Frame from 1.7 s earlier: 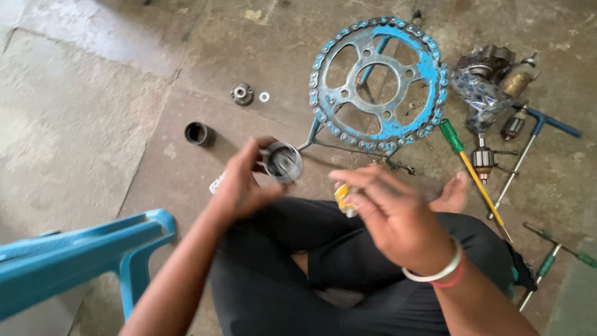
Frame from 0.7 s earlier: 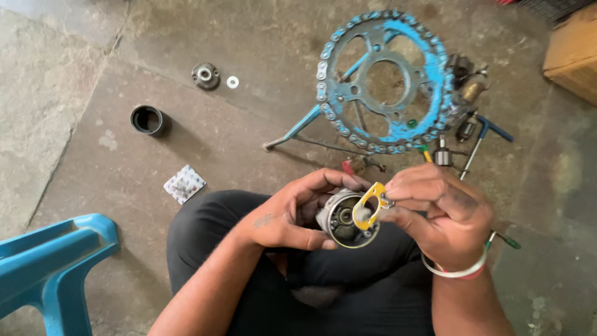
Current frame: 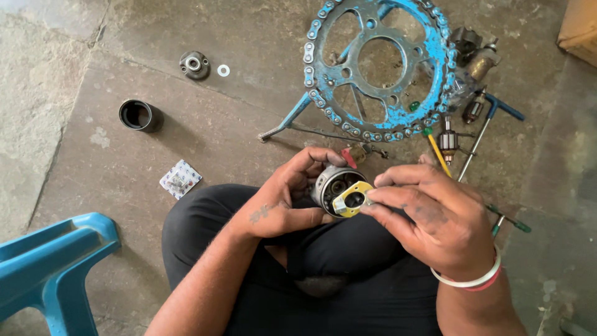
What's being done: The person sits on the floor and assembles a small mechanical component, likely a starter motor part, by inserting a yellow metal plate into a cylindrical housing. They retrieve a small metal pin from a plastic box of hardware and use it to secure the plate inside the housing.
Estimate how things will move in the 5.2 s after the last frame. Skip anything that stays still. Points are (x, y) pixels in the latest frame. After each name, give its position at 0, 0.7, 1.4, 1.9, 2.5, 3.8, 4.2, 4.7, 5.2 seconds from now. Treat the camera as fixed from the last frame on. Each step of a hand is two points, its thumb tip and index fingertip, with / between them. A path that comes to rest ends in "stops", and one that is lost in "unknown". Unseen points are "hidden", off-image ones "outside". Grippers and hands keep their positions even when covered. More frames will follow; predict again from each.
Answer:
silver cylindrical motor housing: (338, 190) (344, 194) (339, 175) (342, 170) (338, 172) (339, 176) stops
bright yellow brush holder plate: (354, 199) (352, 194) (348, 179) (345, 171) (396, 164) (369, 180) (367, 180) (360, 179) (348, 181)
left hand: (331, 222)/(341, 163) (333, 224)/(356, 164) (342, 205)/(323, 151) (330, 206)/(326, 137) (316, 201)/(324, 135) (318, 200)/(335, 141) stops
right hand: (366, 208)/(378, 193) (363, 208)/(374, 193) (346, 196)/(372, 191) (348, 185)/(367, 174) (410, 173)/(430, 161) (381, 177)/(387, 158) (381, 177)/(383, 160) (373, 181)/(380, 165) (360, 187)/(368, 171)

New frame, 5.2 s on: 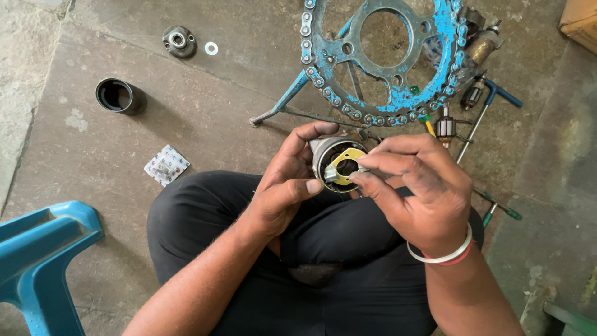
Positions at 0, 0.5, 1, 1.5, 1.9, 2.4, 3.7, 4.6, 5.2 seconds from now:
left hand: (315, 187)/(333, 125) (311, 183)/(332, 124) (312, 181)/(332, 125) (314, 185)/(335, 127) (314, 186)/(333, 127) (329, 183)/(327, 123) (330, 183)/(327, 126) (331, 180)/(331, 128) (318, 175)/(328, 122)
right hand: (358, 174)/(368, 157) (349, 176)/(361, 163) (358, 176)/(356, 156) (361, 172)/(359, 160) (361, 177)/(362, 164) (364, 178)/(367, 157) (364, 177)/(364, 154) (362, 174)/(359, 156) (349, 188)/(355, 171)

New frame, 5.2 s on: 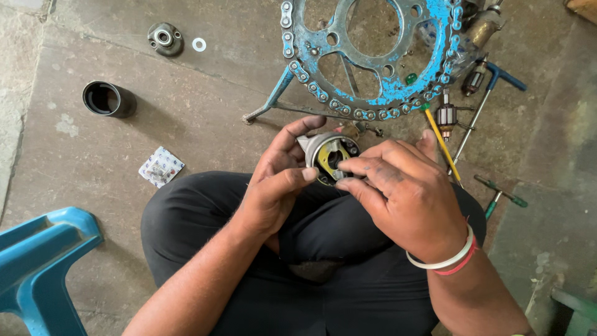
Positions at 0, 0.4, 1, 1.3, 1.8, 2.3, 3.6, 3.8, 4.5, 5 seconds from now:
silver cylindrical motor housing: (330, 158) (326, 153) (325, 137) (328, 150) (318, 152) hidden (288, 145) stops
bright yellow brush holder plate: (334, 160) (342, 157) (331, 166) (331, 182) (568, 44) (409, 3) (405, 154) (365, 151) (339, 166) (338, 171)
grimy dark yellow brush holder plate: hidden hidden hidden hidden outside outside (343, 154) (333, 157) (322, 179) (325, 177)
left hand: (309, 174)/(319, 118) (308, 172)/(313, 114) (302, 169)/(307, 112) (311, 174)/(313, 131) (307, 161)/(300, 127) (301, 166)/(303, 154) (335, 148)/(367, 123) (312, 147)/(355, 132) (314, 151)/(352, 150) (312, 141)/(355, 153)
right hand: (341, 186)/(346, 169) (358, 175)/(358, 155) (331, 197)/(339, 163) (331, 211)/(331, 171) (593, 63)/(590, 24) outside (388, 176)/(381, 128) (374, 172)/(357, 126) (350, 194)/(347, 141) (348, 198)/(341, 147)

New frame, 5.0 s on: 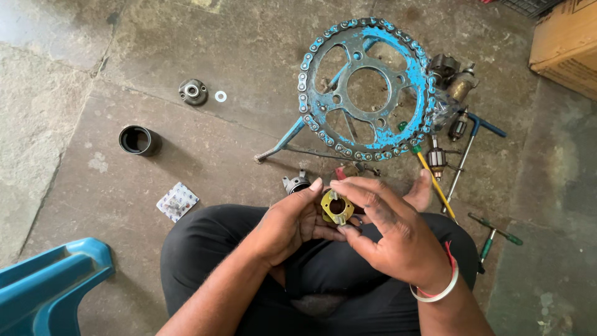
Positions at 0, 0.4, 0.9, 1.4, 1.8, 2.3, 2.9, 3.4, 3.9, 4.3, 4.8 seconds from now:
bright yellow brush holder plate: (337, 206) (335, 208) (345, 203) (339, 198) (338, 198) (341, 202) (327, 192) (324, 189) (324, 191) (324, 192) (324, 196)
grimy dark yellow brush holder plate: (326, 213) (328, 208) (329, 201) (328, 193) (329, 187) (332, 187) (319, 184) hidden hidden hidden hidden
left hand: (315, 181)/(352, 192) (314, 179)/(352, 192) (314, 181)/(351, 188) (316, 185)/(349, 179) (313, 187)/(345, 169) (314, 190)/(338, 175) (301, 184)/(323, 165) (297, 177)/(329, 167) (298, 181)/(326, 164) (299, 182)/(330, 166) (299, 176)/(339, 169)
right hand: (346, 230)/(339, 186) (341, 232)/(336, 187) (337, 227)/(343, 182) (326, 220)/(341, 177) (326, 216)/(341, 171) (324, 218)/(342, 183) (328, 213)/(341, 182) (333, 203)/(345, 197) (333, 207)/(344, 201) (333, 209)/(345, 201) (338, 206)/(347, 199)

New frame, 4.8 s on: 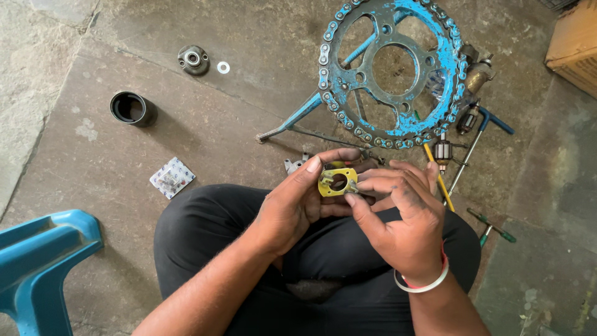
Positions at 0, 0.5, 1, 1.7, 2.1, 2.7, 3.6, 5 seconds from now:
bright yellow brush holder plate: (338, 182) (340, 193) (348, 203) (363, 189) (364, 195) (366, 176) (369, 171) (357, 179)
grimy dark yellow brush holder plate: hidden hidden (325, 208) (329, 181) (338, 176) (344, 163) (349, 172) (344, 187)
left hand: (314, 158)/(353, 154) (327, 169)/(356, 169) (328, 171)/(360, 175) (317, 171)/(353, 152) (338, 180)/(345, 157) (332, 171)/(342, 150) (340, 177)/(354, 168) (338, 183)/(350, 181)
right hand: (352, 194)/(364, 186) (359, 204)/(366, 190) (369, 204)/(364, 191) (388, 193)/(385, 179) (390, 197)/(389, 185) (379, 178)/(378, 164) (388, 168)/(389, 152) (355, 203)/(366, 155)

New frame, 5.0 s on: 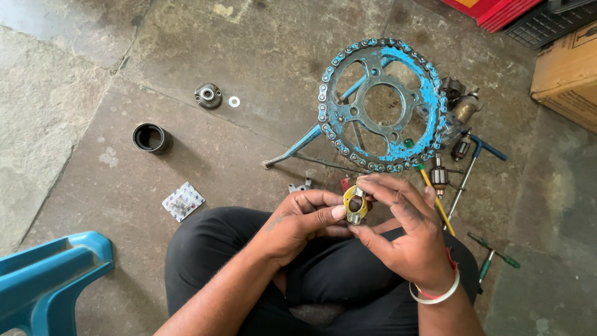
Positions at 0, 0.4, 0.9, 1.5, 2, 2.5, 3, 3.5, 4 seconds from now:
bright yellow brush holder plate: (355, 204) (357, 204) (357, 200) (362, 191) (367, 193) (359, 176) hidden hidden hidden
left hand: (339, 209)/(351, 207) (336, 205)/(351, 205) (337, 203)/(351, 201) (319, 195)/(327, 199) (312, 172)/(320, 175) (378, 180)/(378, 181) (385, 174)/(382, 170) unknown
right hand: (355, 227)/(363, 183) (355, 228)/(364, 184) (354, 221)/(366, 182) (356, 216)/(375, 166) (358, 218)/(373, 173) (363, 185)/(362, 164) (365, 183)/(359, 161) (379, 187)/(369, 163) (476, 255)/(478, 210)

